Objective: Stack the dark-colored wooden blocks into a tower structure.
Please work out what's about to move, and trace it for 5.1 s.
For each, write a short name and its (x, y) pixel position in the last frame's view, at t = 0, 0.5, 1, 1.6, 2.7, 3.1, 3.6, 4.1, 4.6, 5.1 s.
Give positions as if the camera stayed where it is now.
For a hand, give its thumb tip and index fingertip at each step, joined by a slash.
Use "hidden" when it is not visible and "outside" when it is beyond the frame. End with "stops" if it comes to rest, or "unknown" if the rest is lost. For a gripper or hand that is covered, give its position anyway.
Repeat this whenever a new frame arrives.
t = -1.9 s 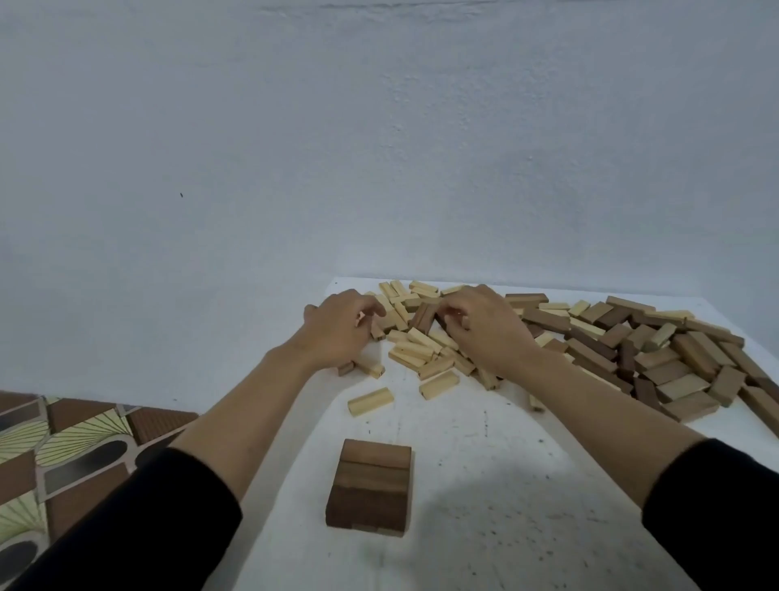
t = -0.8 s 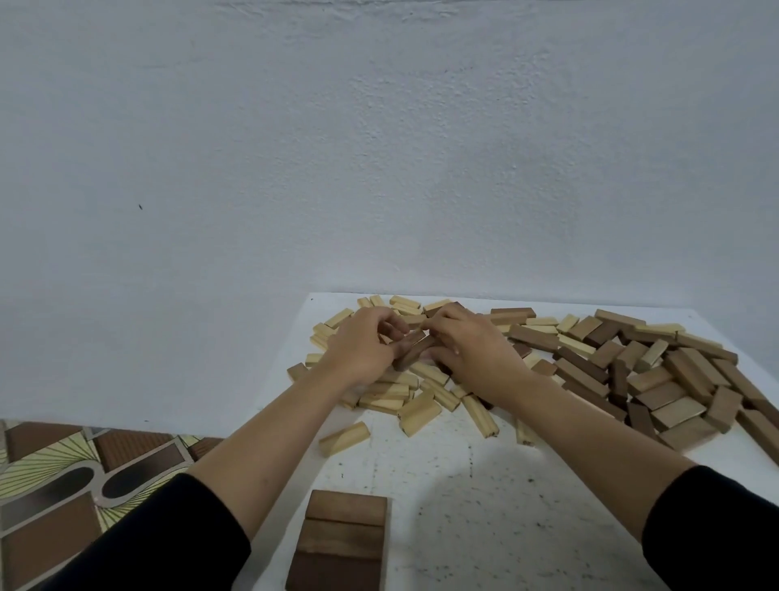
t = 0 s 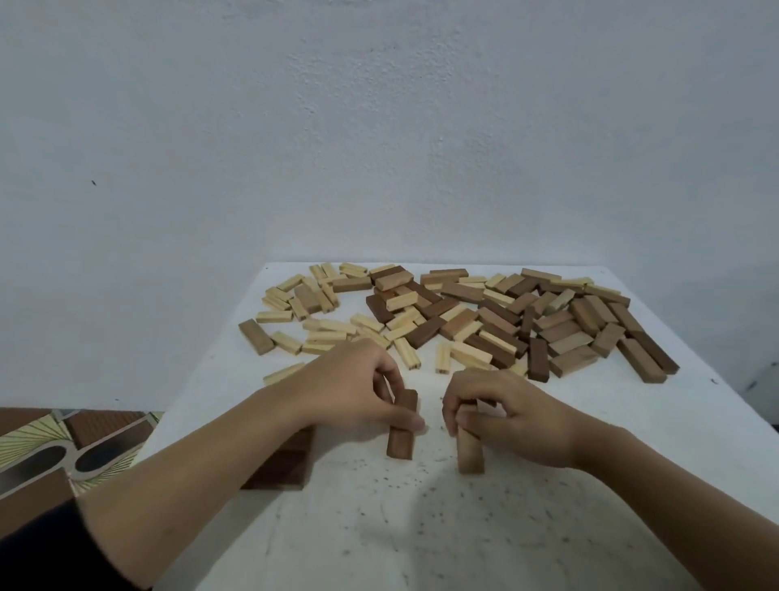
reddish-brown wooden block: (403, 424) (403, 432) (403, 432) (403, 432) (427, 441) (433, 444) (436, 452) stops
medium-brown wooden block: (470, 442) (467, 452) (467, 452) (467, 452) (448, 437) (454, 440) (458, 449) stops
tan-brown wooden block: (257, 336) (257, 336) (263, 341) (307, 326) (405, 437) (411, 447) stops
left hand: (432, 428)/(407, 403) (346, 359)/(343, 365) (255, 345)/(271, 335) (310, 332)/(303, 331) (417, 477)/(420, 400) (443, 489)/(420, 426) (442, 500)/(433, 418) (443, 500)/(431, 425) (444, 496)/(434, 423) (446, 501)/(432, 430)
right hand: (461, 413)/(452, 432) (406, 383)/(403, 388) (326, 354)/(319, 335) (348, 317)/(339, 317) (435, 485)/(425, 408) (444, 486)/(429, 416) (455, 502)/(436, 416) (452, 494)/(437, 423) (446, 496)/(435, 430) (444, 498)/(437, 429)

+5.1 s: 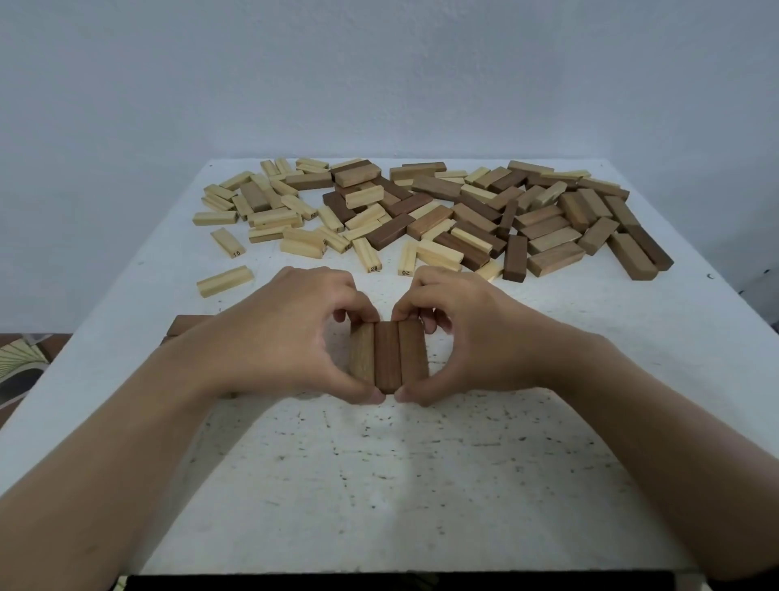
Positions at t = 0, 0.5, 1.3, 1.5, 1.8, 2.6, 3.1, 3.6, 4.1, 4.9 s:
reddish-brown wooden block: (387, 356) (384, 352) (192, 328) (188, 334) (182, 339) (185, 344) (181, 345) (182, 348) (181, 337) (181, 337)
medium-brown wooden block: (413, 353) (410, 350) (214, 325) (210, 331) (204, 337) stops
tan-brown wooden block: (362, 353) (357, 349) (168, 325) (166, 332) (160, 337) stops
left hand: (393, 403)/(385, 332) (385, 402)/(379, 327) (172, 381)/(198, 303) (169, 385)/(197, 307) (164, 390)/(191, 311) (159, 391)/(191, 307) (161, 394)/(194, 310) (157, 396)/(198, 310) (160, 398)/(205, 298) (235, 199)/(258, 189)
right hand: (393, 400)/(392, 331) (388, 398)/(385, 334) (180, 377)/(216, 319) (177, 380)/(211, 322) (169, 385)/(208, 324) (198, 396)/(222, 298) (193, 394)/(224, 304) (191, 392)/(225, 305) (186, 394)/(216, 286) (331, 214)/(328, 218)

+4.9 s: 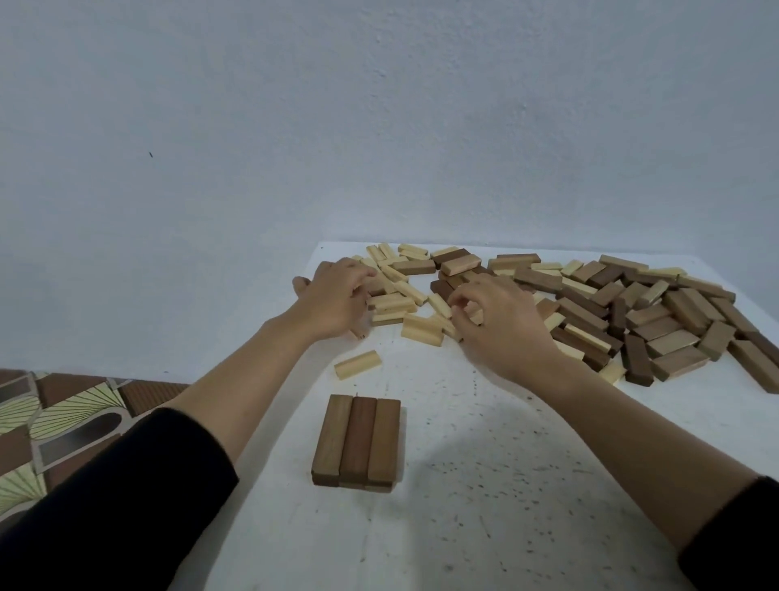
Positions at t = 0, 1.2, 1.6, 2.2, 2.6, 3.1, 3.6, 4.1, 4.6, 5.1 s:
pale brown wooden block: hidden (385, 265) (433, 303) (505, 445) (510, 449) (510, 454) (510, 459) (510, 453) (525, 446) (559, 447)
brown wooden block: (413, 267) (409, 266) (453, 268) (542, 444) (541, 443) (541, 443) (537, 445) (535, 446) (542, 451) (558, 468)
dark brown wooden block: (502, 324) (502, 324) (502, 324) (502, 324) (502, 324) (503, 307) (559, 420) (553, 441) (562, 451) (580, 498)
left hand: (360, 286)/(376, 276) (394, 264)/(391, 247) (452, 307)/(441, 289) (524, 442)/(509, 401) (529, 422)/(506, 399) (544, 447)/(529, 412) (547, 469)/(527, 416) (544, 467)/(516, 428) (606, 500)/(540, 414) (567, 505)/(581, 442)
right hand: (456, 307)/(450, 310) (424, 262)/(424, 270) (454, 272)/(452, 256) (524, 420)/(514, 413) (522, 320)/(496, 311) (513, 318)/(505, 302) (543, 410)/(540, 385) (555, 450)/(527, 396) (557, 431)/(549, 414) (600, 535)/(551, 406)

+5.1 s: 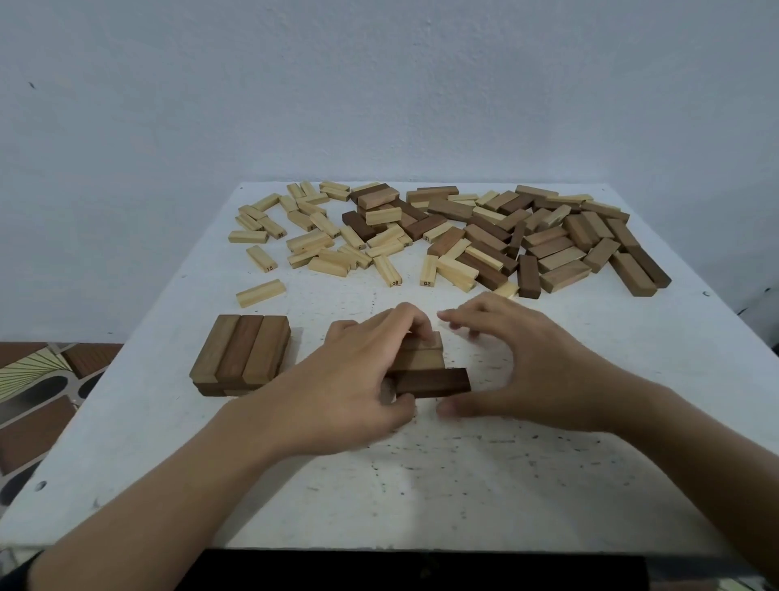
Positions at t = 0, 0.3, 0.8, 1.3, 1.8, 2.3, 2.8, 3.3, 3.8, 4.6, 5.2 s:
dark brown wooden block: (432, 383) (431, 383) (434, 384) (420, 382) stops
left hand: (425, 391)/(437, 336) (429, 387)/(406, 302) (414, 391)/(369, 317) (396, 387)/(372, 315) (396, 380)/(377, 313) (396, 380)/(377, 320) (405, 385)/(375, 306) (394, 383)/(374, 315) (399, 382)/(375, 313) (421, 379)/(416, 296) (420, 387)/(417, 309)
right hand: (441, 408)/(428, 313) (429, 400)/(427, 327) (462, 402)/(459, 328) (452, 390)/(452, 323) (442, 384)/(446, 321) (446, 385)/(448, 319) (450, 382)/(453, 319) (451, 386)/(450, 325) (443, 385)/(453, 322) (431, 394)/(424, 318) (436, 394)/(426, 323)

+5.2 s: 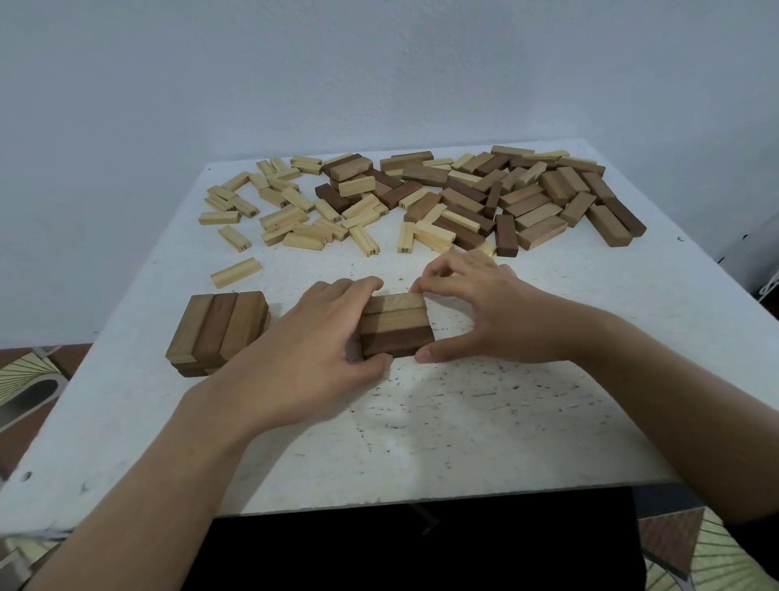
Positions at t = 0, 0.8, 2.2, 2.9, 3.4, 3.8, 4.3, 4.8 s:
pale brown wooden block: (392, 302) (392, 305) (389, 306) (391, 306) (323, 250) (224, 264) (216, 288) (217, 291)
brown wooden block: (394, 320) (395, 322) (393, 323) (395, 324) (325, 272) (219, 284) (212, 307) (210, 311)
dark brown wooden block: (397, 341) (398, 343) (398, 344) (400, 345) (328, 299) (215, 309) (208, 331) (206, 335)
left hand: (400, 349)/(392, 273) (397, 357)/(381, 306) (394, 357)/(381, 295) (398, 360)/(379, 311) (305, 324)/(319, 249) (190, 332)/(210, 268) (186, 353)/(198, 290) (170, 357)/(202, 293)
right hand: (415, 355)/(405, 288) (418, 354)/(404, 288) (413, 354)/(397, 284) (413, 356)/(400, 295) (347, 311)/(342, 230) (223, 323)/(244, 257) (209, 343)/(231, 276) (212, 348)/(234, 280)

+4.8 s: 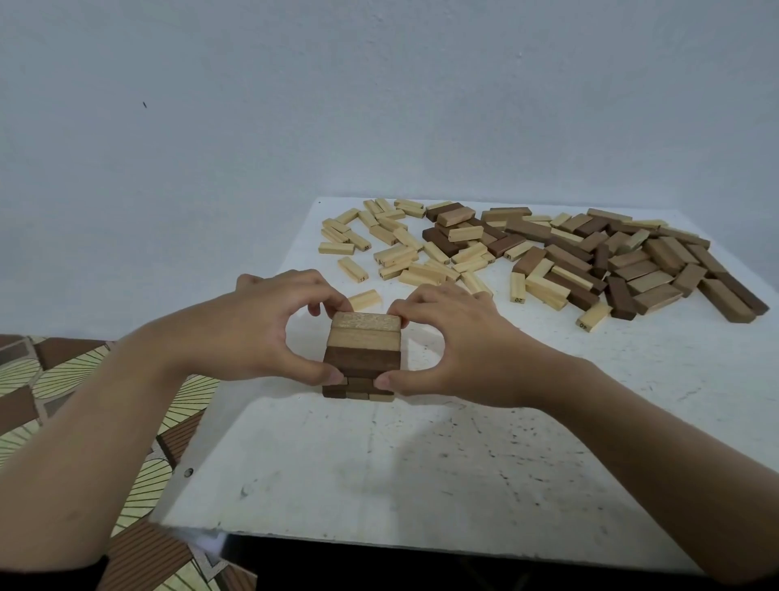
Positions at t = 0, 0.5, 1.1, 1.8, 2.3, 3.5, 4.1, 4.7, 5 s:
dark brown wooden block: (439, 241) (439, 241) (439, 241) (439, 241) hidden (437, 244) (438, 240) (437, 199) (489, 275)
warm brown wooden block: (455, 217) (455, 217) (455, 217) (455, 217) (455, 217) (455, 217) (470, 226) (491, 239) (535, 333)
left hand: (345, 379)/(354, 321) (349, 401)/(364, 312) (361, 400)/(378, 299) (361, 397)/(376, 307) (392, 322)/(405, 280) (434, 236)/(440, 235) (438, 242)/(435, 231) (447, 205)/(463, 183) (523, 283)/(533, 271)
right hand: (374, 375)/(380, 312) (372, 388)/(383, 299) (374, 381)/(382, 300) (373, 388)/(382, 295) (408, 312)/(406, 289) (454, 223)/(462, 226) (448, 220)/(445, 222) (490, 203)/(484, 205) (524, 293)/(529, 299)

